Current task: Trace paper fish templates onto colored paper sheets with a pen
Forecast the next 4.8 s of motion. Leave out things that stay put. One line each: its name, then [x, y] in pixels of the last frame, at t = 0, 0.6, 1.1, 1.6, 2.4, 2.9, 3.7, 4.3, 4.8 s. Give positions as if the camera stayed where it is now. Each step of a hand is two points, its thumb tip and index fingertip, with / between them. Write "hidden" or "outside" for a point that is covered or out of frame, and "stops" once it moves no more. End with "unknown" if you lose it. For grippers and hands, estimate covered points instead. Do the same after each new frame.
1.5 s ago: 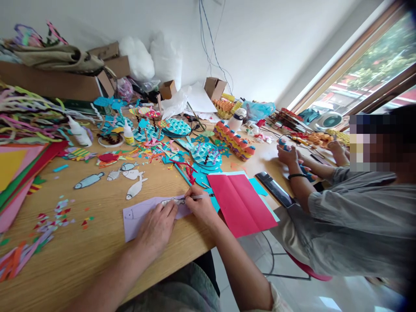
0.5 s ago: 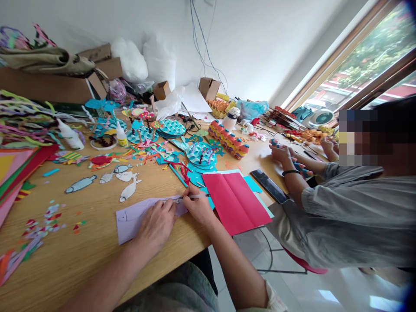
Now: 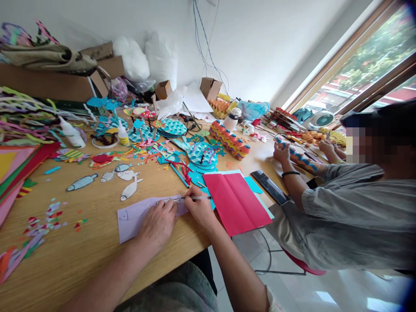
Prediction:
pen with black tip: [196, 198] [196, 203] [196, 204] [197, 204] [196, 205] [197, 208] [196, 209] [196, 205] [194, 203]
right hand: [188, 198]/[186, 199] [189, 201]/[186, 203] [187, 202]/[186, 205] [187, 203]/[186, 205] [187, 203]/[186, 206] [189, 206]/[186, 208] [187, 207]/[185, 209] [186, 204]/[184, 206] [185, 203]/[183, 205]

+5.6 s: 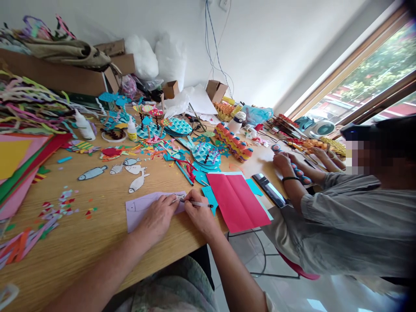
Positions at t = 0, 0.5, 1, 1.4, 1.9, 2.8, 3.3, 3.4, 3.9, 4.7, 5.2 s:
pen with black tip: [198, 204] [197, 204] [197, 202] [193, 202] [199, 207] [194, 208] [191, 209] [192, 208] [191, 207] [194, 209] [196, 207]
left hand: [173, 208]/[180, 205] [170, 208]/[178, 204] [172, 208]/[179, 205] [168, 207]/[178, 203] [171, 201]/[173, 208] stops
right hand: [189, 202]/[185, 204] [189, 202]/[186, 204] [188, 202]/[185, 203] [184, 196]/[180, 195] [188, 204]/[186, 206] [185, 206]/[183, 207] [181, 207]/[179, 209] [182, 206]/[180, 208] [182, 205]/[179, 208] [184, 207]/[181, 209] [185, 207]/[183, 208]

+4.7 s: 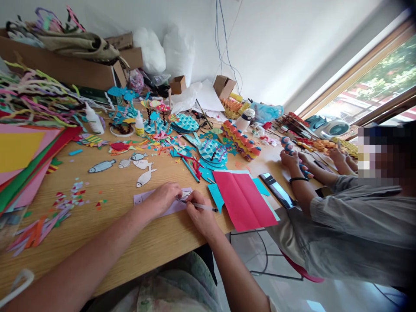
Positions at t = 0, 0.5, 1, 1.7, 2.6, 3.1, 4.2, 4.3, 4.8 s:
pen with black tip: [201, 206] [202, 204] [201, 205] [201, 198] [198, 196] [198, 198] [198, 197] [198, 197] [193, 198]

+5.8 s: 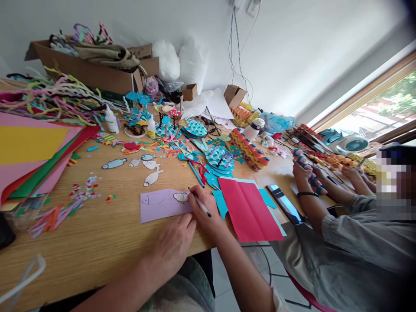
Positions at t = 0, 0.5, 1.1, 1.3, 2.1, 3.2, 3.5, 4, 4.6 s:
pen with black tip: [200, 203] [200, 202] [198, 194] [198, 192] [193, 194] [190, 192] [190, 193] [194, 190] [209, 187]
left hand: [186, 229]/[196, 225] [188, 216]/[192, 205] [186, 218]/[192, 207] [186, 219]/[192, 207] [186, 217]/[192, 209] [185, 217]/[192, 210] [186, 216]/[192, 209] [185, 219]/[192, 208] [184, 220]/[190, 209]
right hand: [191, 196]/[188, 193] [190, 195]/[188, 194] [191, 194]/[189, 194] [191, 197]/[188, 197] [186, 199]/[182, 200] [183, 196]/[180, 197] [183, 198]/[180, 198] [186, 198]/[184, 198] [194, 188]/[190, 188]

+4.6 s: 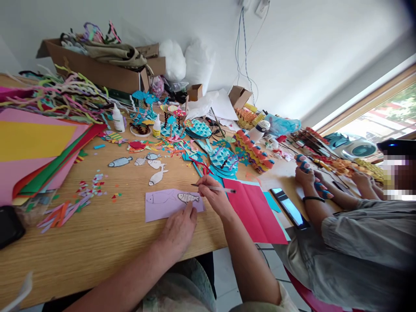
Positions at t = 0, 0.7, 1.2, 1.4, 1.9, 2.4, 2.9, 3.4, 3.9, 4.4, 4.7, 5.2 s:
pen with black tip: [214, 188] [208, 204] [208, 207] [209, 208] [207, 188] [195, 182] [195, 181] [204, 177] [214, 180] [204, 202] [199, 204] [197, 206]
striped white paper fish template: [188, 198] [188, 197] [191, 196] [191, 198] [168, 167] [151, 155] stops
left hand: [188, 220]/[194, 210] [175, 198]/[183, 194] [180, 199]/[187, 195] [183, 198]/[189, 198] [160, 168]/[168, 163] [143, 156]/[151, 150] [144, 158]/[153, 152] [173, 187]/[177, 189] [161, 227]/[171, 227] [172, 225]/[183, 218] [173, 222]/[183, 212] [174, 223]/[183, 212]
right hand: [198, 189]/[195, 189] [200, 202]/[196, 195] [201, 204]/[199, 195] [202, 204]/[199, 196] [198, 176]/[196, 172] [192, 171]/[189, 168] [191, 170]/[188, 167] [200, 165]/[198, 163] [205, 165]/[203, 163] [193, 197]/[191, 199] [189, 200]/[187, 199] [186, 200]/[184, 201]

